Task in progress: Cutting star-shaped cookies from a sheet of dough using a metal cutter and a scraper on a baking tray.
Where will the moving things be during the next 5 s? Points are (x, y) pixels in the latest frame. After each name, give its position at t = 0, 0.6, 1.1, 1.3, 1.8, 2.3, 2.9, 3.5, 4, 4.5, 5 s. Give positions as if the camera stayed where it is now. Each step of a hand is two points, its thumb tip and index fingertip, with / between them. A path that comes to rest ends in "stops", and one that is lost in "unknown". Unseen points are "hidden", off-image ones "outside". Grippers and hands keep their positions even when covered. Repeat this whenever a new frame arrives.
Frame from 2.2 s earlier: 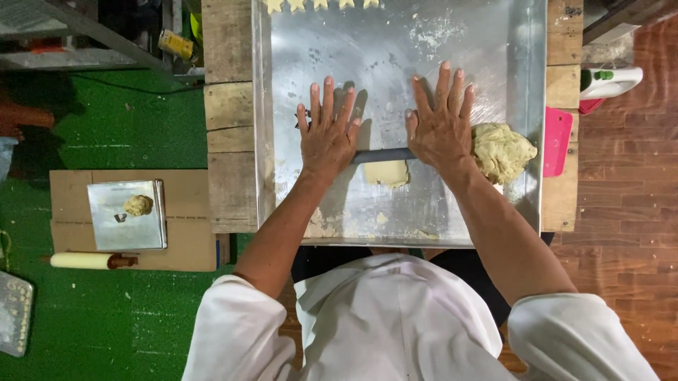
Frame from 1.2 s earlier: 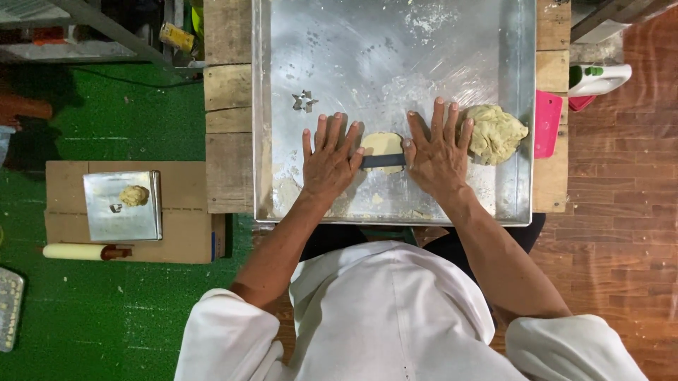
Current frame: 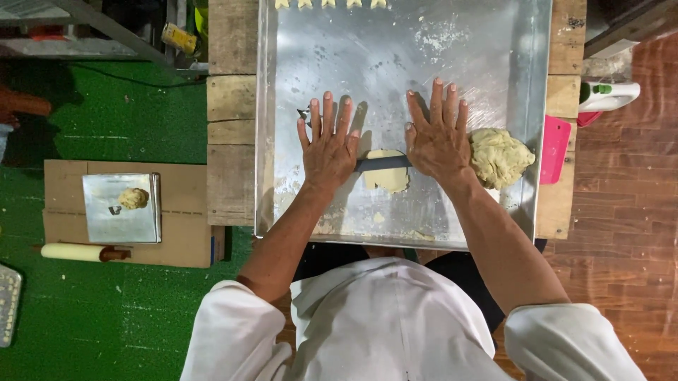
gray rolling pin: (386, 162) (384, 147) (385, 159) (386, 163) (387, 178) (388, 188) (386, 153) (386, 171) (391, 187) (424, 181) (492, 175)
left hand: (356, 133)/(347, 100) (349, 96)/(341, 66) (357, 128)/(349, 97) (358, 139)/(351, 108) (364, 163)/(357, 139) (364, 181)/(356, 155) (358, 110)/(350, 78) (367, 152)/(356, 122) (369, 178)/(360, 148) (372, 148)/(369, 129) (383, 163)/(382, 165)
right hand: (411, 126)/(412, 93) (415, 95)/(418, 60) (409, 123)/(416, 89) (409, 134)/(415, 102) (410, 158)/(414, 134) (415, 179)/(419, 153) (415, 109)/(420, 77) (405, 146)/(413, 118) (412, 176)/(419, 146) (465, 213)/(466, 191) (500, 213)/(504, 200)

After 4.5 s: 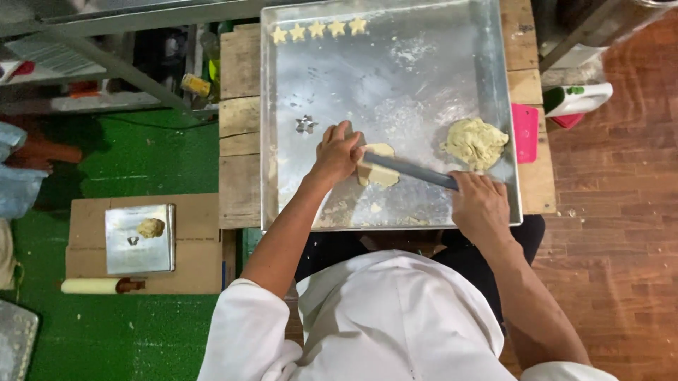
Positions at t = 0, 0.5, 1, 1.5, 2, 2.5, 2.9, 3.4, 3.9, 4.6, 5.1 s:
gray rolling pin: (413, 171) (471, 152) (458, 137) (382, 170) (374, 158) (361, 142) (366, 150) (370, 163) (363, 140) (367, 157) (384, 198)
left hand: (364, 148)/(360, 134) (373, 156)/(373, 158) (371, 172)/(372, 168) (356, 169)/(345, 146) (345, 160)/(340, 141) (331, 131)/(325, 115) (339, 146)/(330, 124) (353, 170)/(341, 151) (344, 123)/(339, 101) (351, 154)/(341, 130) (366, 194)/(359, 174)
right hand: (452, 194)/(450, 173) (481, 186)/(485, 176) (465, 175)/(473, 166) (403, 180)/(394, 168) (399, 134)/(393, 102) (372, 94)/(365, 66) (375, 110)/(378, 88) (391, 148)/(395, 123) (372, 96)/(377, 74) (376, 137)/(388, 113) (404, 197)/(403, 172)

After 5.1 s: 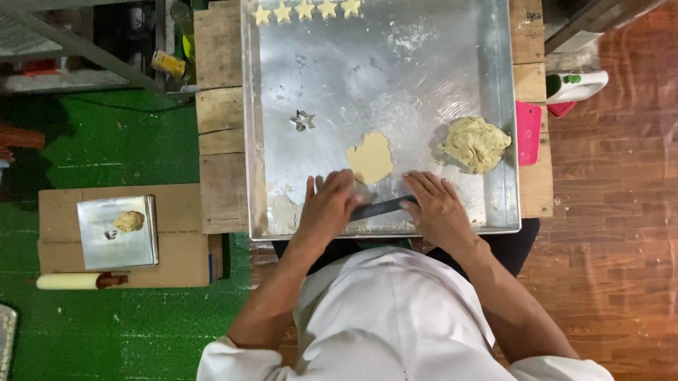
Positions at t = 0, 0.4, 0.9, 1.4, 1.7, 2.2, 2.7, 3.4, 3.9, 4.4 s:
gray rolling pin: (383, 207) (377, 213) (376, 215) (384, 207) (384, 207) (384, 207) (384, 207) (379, 205) (384, 167) (382, 145)
metal star cookie cutter: (303, 121) (303, 125) (312, 121) (359, 149) (379, 152) (377, 144) stops
left hand: (363, 199)/(355, 177) (303, 139)/(288, 123) (306, 128)/(307, 127) (352, 156)/(354, 156) (365, 163)/(369, 161) (369, 157)/(373, 153) (362, 162)/(363, 144) (353, 196)/(356, 188) (350, 175)/(347, 166) (350, 154)/(345, 148)
right hand: (403, 203)/(402, 176) (414, 201)/(415, 181) (414, 201)/(415, 182) (414, 195)/(413, 174) (385, 176)/(387, 151) (385, 161)/(384, 142) (380, 156)/(383, 139) (398, 188)/(395, 173) (412, 173)/(406, 158) (405, 149)/(404, 142)

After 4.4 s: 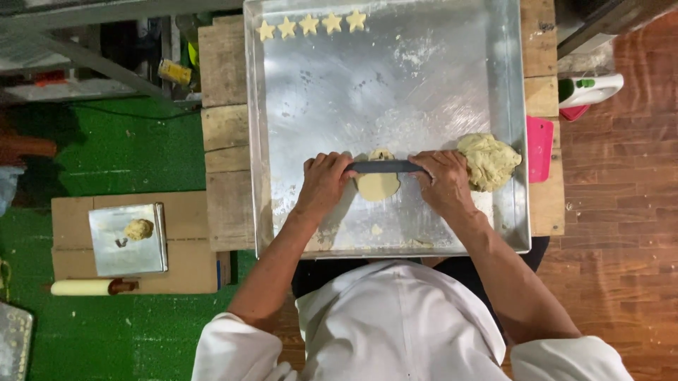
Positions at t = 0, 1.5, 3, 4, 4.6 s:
gray rolling pin: (388, 166) (388, 155) (399, 238) (406, 236) (406, 236)
metal star cookie cutter: (381, 161) (381, 161) (379, 165) (370, 189) (370, 182)
left hand: (355, 172)/(350, 165) (355, 144)/(343, 152) (368, 223)/(365, 216) (366, 200)/(361, 191) (365, 198)/(362, 189)
right hand: (411, 167)/(410, 160) (413, 158)/(410, 153) (389, 175)/(390, 158) (377, 192)/(375, 181) (376, 187)/(375, 174)

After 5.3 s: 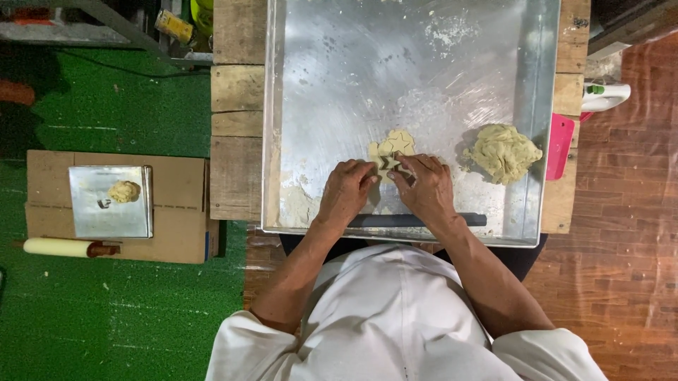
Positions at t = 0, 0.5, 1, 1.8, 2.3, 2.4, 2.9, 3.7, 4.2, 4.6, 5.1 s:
gray rolling pin: (415, 220) (415, 220) (415, 220) (415, 220) (415, 220) (415, 220) (415, 220) (412, 219) (416, 178) (410, 164) (410, 160)
left hand: (377, 177)/(374, 167) (378, 174)/(378, 169) (374, 175)/(373, 166) (377, 168)/(375, 168) (374, 168)/(375, 166) (375, 166)/(375, 163) (372, 164)/(376, 160) (367, 219)/(366, 207) (359, 181)/(359, 167) (356, 166)/(355, 155) (355, 159)/(356, 151)
right hand: (393, 172)/(396, 158) (389, 174)/(394, 160) (388, 178)/(394, 159) (399, 168)/(395, 163) (397, 164)/(393, 163) (398, 163)/(393, 161) (398, 160)/(393, 157) (424, 222)/(424, 206) (423, 182)/(421, 169) (417, 167)/(416, 159) (421, 159)/(416, 152)

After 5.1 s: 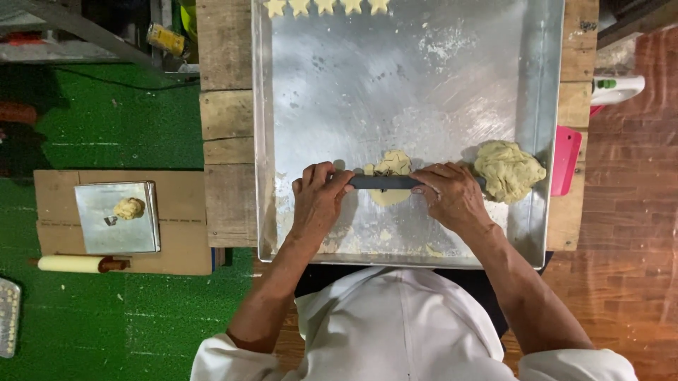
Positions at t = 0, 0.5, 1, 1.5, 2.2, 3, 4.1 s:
gray rolling pin: (409, 182) (406, 171) (406, 178) (404, 190) (406, 187) (416, 236) (419, 234)
metal star cookie cutter: (383, 179) (383, 179) (383, 179) (383, 179) (383, 179) (383, 179) (424, 187)
left hand: (351, 187)/(352, 178) (348, 162)/(342, 168) (349, 175)/(346, 168) (349, 197)/(353, 187) (349, 185)/(350, 180) (368, 238)/(367, 229) (370, 232)/(366, 224)
right hand: (420, 185)/(414, 178) (422, 166)/(427, 174) (416, 178)/(417, 178) (413, 196)/(416, 191) (414, 190)/(414, 187) (401, 209)/(397, 189) (429, 199)/(429, 185)

